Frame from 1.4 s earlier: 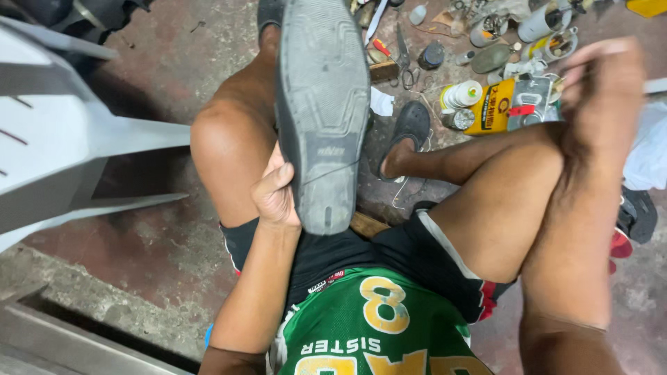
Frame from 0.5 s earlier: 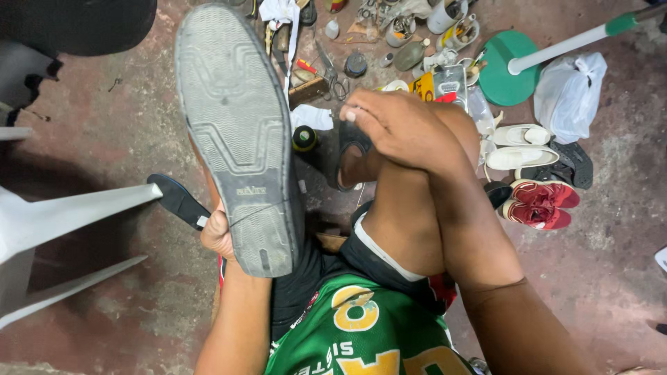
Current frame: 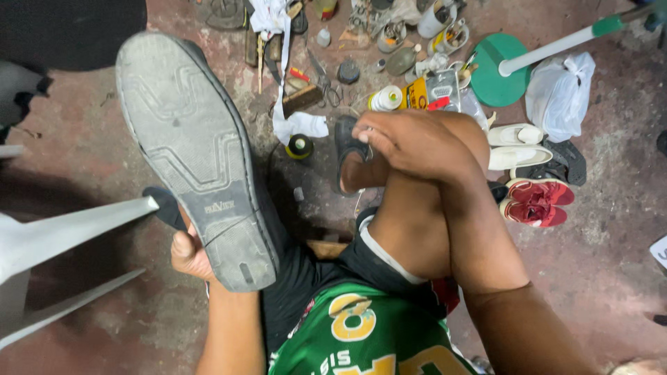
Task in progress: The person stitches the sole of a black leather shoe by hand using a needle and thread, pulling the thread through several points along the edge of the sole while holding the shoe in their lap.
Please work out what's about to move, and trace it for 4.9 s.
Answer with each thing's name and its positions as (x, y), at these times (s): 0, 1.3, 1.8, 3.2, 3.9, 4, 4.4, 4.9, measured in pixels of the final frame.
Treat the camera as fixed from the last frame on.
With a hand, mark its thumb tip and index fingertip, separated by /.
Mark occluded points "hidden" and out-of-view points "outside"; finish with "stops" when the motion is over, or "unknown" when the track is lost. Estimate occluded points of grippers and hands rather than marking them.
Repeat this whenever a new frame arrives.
black leather loafer: (200, 161) (196, 152) (200, 153) (242, 161) (260, 172) (271, 176) (284, 196) (287, 203)
stitching awl: hidden hidden (318, 180) (335, 237) (299, 217) (308, 220) (320, 231) (321, 234)
black thread: (231, 227) (236, 210) (235, 211) (235, 211) (251, 225) (253, 227) (261, 234) hidden
left hand: (179, 237)/(199, 225) (189, 242)/(183, 157) (192, 237)/(212, 166) (264, 232)/(235, 177) (290, 229)/(263, 191) (296, 232)/(274, 197) (284, 253)/(290, 223) (299, 251)/(297, 242)
right hand: (360, 135)/(356, 129) (298, 30)/(318, 48) (292, 206)/(274, 167) (324, 232)/(302, 219) (328, 236)/(300, 218) (333, 233)/(311, 220) (339, 233)/(318, 227) (336, 232)/(321, 230)

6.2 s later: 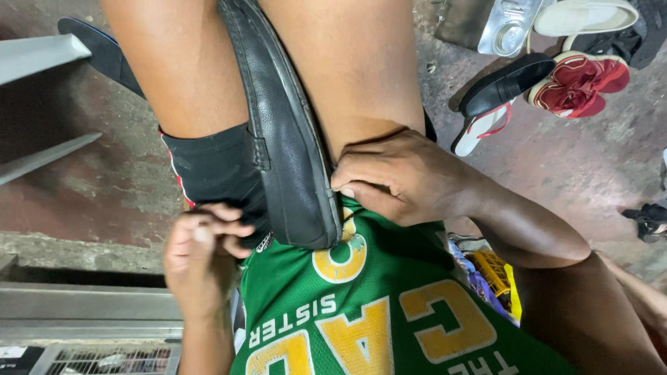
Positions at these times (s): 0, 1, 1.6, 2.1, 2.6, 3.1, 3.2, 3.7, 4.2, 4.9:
black leather loafer: (283, 120) (287, 123) (291, 124) (293, 127) (300, 129) (288, 124) (289, 120) (295, 123) (300, 118) (289, 106)
stitching awl: (349, 189) (382, 177) (339, 185) hidden hidden hidden hidden (375, 198) (377, 202) (592, 23)
black thread: hidden (244, 210) hidden hidden hidden (357, 174) (359, 175) (326, 189) (343, 197) (392, 142)
left hand: (204, 224)/(217, 222) (198, 202)/(218, 220) (291, 190)/(303, 187) (300, 197)/(309, 195) (304, 196)/(317, 194) (318, 221)/(294, 201) (344, 219)/(331, 195) (303, 191)/(299, 181) (289, 179)/(299, 152) (348, 226)/(328, 144)
right hand: (350, 190)/(342, 186) (355, 185)/(340, 181) (355, 194)/(343, 182) (352, 192)/(350, 184) (351, 194)/(397, 180) (382, 181)/(428, 176) (378, 187)/(423, 178) (347, 187)/(343, 170) (367, 214)/(370, 213) (576, 27)/(592, 14)

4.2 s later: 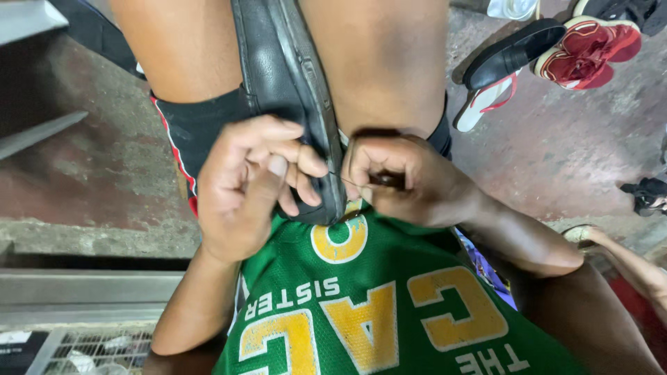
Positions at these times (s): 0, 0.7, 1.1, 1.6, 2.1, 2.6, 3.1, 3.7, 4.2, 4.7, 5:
black leather loafer: (292, 94) (279, 80) (263, 74) (269, 71) (284, 98) (284, 93) (283, 101) (280, 99) (291, 102) stops
stitching awl: (377, 182) outside (483, 75) (343, 185) (370, 169) (357, 162) (356, 158) (355, 153) (434, 116) (370, 123) (379, 125)
black thread: (342, 178) (387, 117) (384, 79) (378, 59) (368, 48) (367, 50) (360, 49) (377, 35) (393, 134) (376, 58) (382, 52)
left hand: (283, 160)/(292, 132) (348, 208)/(324, 121) (342, 197)/(307, 103) (336, 194)/(305, 120) (281, 178)/(284, 168) (198, 177)/(184, 217) (293, 187)/(288, 166) (274, 163)/(261, 189) (278, 175)/(279, 163) (288, 182)/(258, 202) (281, 178)/(255, 207)
right hand: (368, 195)/(371, 194) outside (405, 156)/(390, 119) (357, 186)/(326, 139) (331, 203)/(334, 118) (312, 204)/(318, 113) (383, 200)/(365, 126) (344, 180)/(342, 99) (414, 127)/(414, 143) (359, 135)/(369, 159) (355, 132)/(369, 155)

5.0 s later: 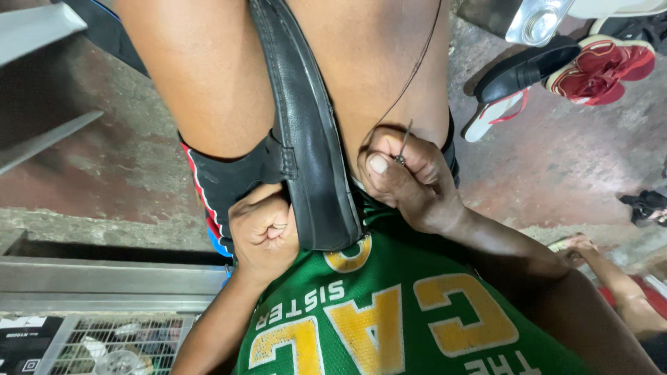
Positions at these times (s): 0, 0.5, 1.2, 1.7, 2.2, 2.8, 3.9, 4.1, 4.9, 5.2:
black leather loafer: (310, 127) (299, 116) (326, 65) (382, 73) (366, 93) (275, 76) (284, 127) (281, 130) (289, 128) (291, 127)
stitching awl: (401, 156) (400, 188) (399, 160) hidden hidden (369, 157) (334, 192) (327, 193) (340, 180) (339, 175)
black thread: (406, 85) (413, 92) (460, 106) (390, 129) (332, 147) stops
left hand: (298, 199)/(273, 227) (318, 195)/(316, 176) (313, 231)/(304, 223) (142, 248)/(157, 225) (155, 223)/(107, 163) (320, 176)/(303, 160) (283, 186)/(291, 155) (283, 185)/(290, 153) (312, 184)/(311, 163) (319, 184)/(316, 170)
right hand: (377, 163)/(389, 184) (369, 184)/(391, 192) (396, 179)/(358, 133) (380, 168)/(336, 185) (386, 181)/(346, 181) (334, 192)/(370, 167) (365, 205)/(339, 189) (366, 205)/(332, 189) (381, 197)/(348, 174) (379, 187)/(349, 172)

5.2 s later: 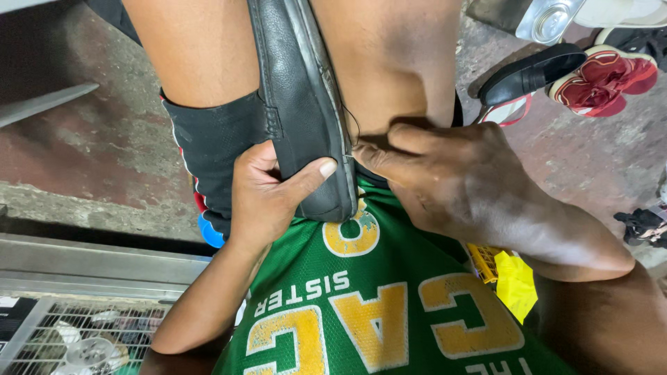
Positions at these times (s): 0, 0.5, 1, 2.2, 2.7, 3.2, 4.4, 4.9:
black leather loafer: (304, 104) (304, 103) (304, 102) (324, 106) (339, 106) (396, 92) (314, 99) (319, 101)
stitching awl: (352, 156) (354, 156) (353, 154) (412, 146) (436, 122) hidden (368, 158) (373, 156)
left hand: (328, 167)/(326, 152) (333, 183)/(323, 157) (335, 180)/(325, 157) (243, 175)/(258, 192) (318, 190)/(312, 188) (296, 216)/(285, 194) (314, 160)/(332, 156) (326, 170)/(336, 169)
right hand: (392, 172)/(364, 153) (382, 156)/(356, 150) (375, 162)/(356, 148) (383, 150)/(378, 145) (420, 134)/(413, 127) (468, 116)/(457, 115) (377, 158)/(370, 152) (378, 159)/(382, 151)

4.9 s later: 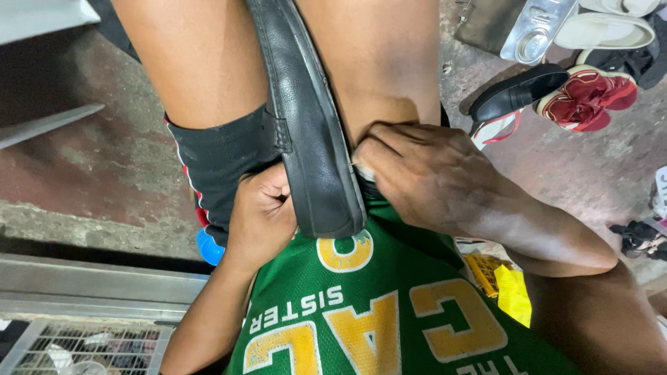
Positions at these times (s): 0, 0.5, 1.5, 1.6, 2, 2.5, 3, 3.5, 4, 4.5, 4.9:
black leather loafer: (310, 117) (314, 120) (314, 108) (309, 106) (305, 110) (298, 93) (292, 95) (305, 109) (302, 129) (297, 124) (297, 121)
stitching awl: (362, 167) (367, 165) (387, 193) (372, 195) (385, 192) (343, 165) (371, 175) (398, 185) (369, 187) (365, 178) hidden
black thread: hidden (362, 165) (334, 178) (329, 174) (346, 185) (350, 209) (405, 116) (404, 86) (395, 95) (403, 86) (388, 90)
left hand: (318, 181)/(327, 180) (307, 181)/(324, 170) (301, 184)/(291, 174) (277, 183)/(272, 170) (283, 168)/(288, 136) (347, 212)/(330, 132) (349, 204)/(318, 112) (278, 192)/(276, 181) (292, 189)/(279, 200) (183, 185)/(177, 200) (292, 193)/(286, 188)
right hand: (366, 170)/(370, 162) (379, 164)/(427, 161) (363, 179)/(356, 152) (355, 175)/(348, 152) (372, 208)/(375, 204) (370, 154)/(374, 152) (422, 173)/(403, 149) (368, 193)/(358, 126) (324, 216)/(348, 116) (321, 208)/(341, 105) (378, 229)/(382, 138)

